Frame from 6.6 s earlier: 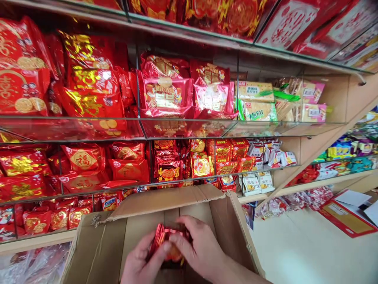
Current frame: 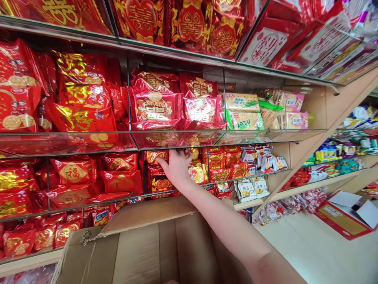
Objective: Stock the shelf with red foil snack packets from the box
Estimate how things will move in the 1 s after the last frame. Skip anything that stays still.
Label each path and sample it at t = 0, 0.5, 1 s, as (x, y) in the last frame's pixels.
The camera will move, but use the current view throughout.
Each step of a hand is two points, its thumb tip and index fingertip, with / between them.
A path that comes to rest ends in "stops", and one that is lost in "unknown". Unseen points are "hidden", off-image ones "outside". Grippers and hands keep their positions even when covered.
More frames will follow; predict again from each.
right hand: (158, 157)/(168, 150) (161, 159)/(170, 150) (167, 154)/(171, 154)

